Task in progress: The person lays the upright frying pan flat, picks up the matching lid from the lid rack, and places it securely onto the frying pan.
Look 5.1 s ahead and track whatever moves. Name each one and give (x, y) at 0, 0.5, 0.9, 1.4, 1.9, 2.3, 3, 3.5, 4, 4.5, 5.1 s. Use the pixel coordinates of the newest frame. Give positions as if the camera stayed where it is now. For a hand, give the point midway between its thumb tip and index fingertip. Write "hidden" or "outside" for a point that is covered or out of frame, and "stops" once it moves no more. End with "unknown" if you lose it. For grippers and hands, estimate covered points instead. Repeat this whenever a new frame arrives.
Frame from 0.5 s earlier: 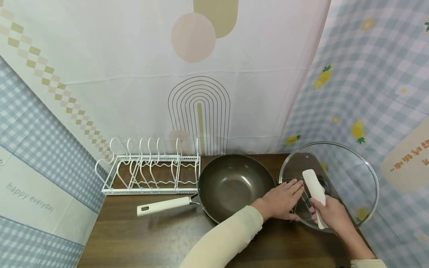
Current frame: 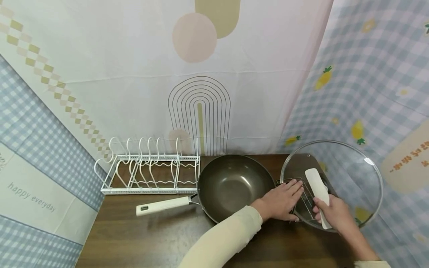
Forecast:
glass pan lid with white handle: (332, 185) (338, 182) (343, 178) (351, 172) (354, 165) (352, 164) (323, 165) (309, 169) (290, 172) (280, 174) (268, 178)
left hand: (302, 203) (306, 202) (310, 198) (306, 192) (297, 185) (290, 183) (261, 180) (234, 185) (216, 188) (199, 193) (189, 195)
right hand: (316, 200) (322, 200) (326, 197) (333, 193) (337, 187) (335, 188) (315, 187) (304, 190) (289, 191) (279, 193) (269, 196)

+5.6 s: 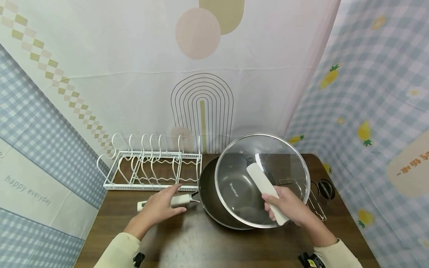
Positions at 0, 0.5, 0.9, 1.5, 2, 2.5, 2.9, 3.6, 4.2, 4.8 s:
glass pan lid with white handle: (263, 181) (258, 183) (254, 185) (248, 187) (244, 189) (241, 189) stops
right hand: (264, 198) (261, 199) (257, 199) (253, 198) (250, 197) (247, 197) stops

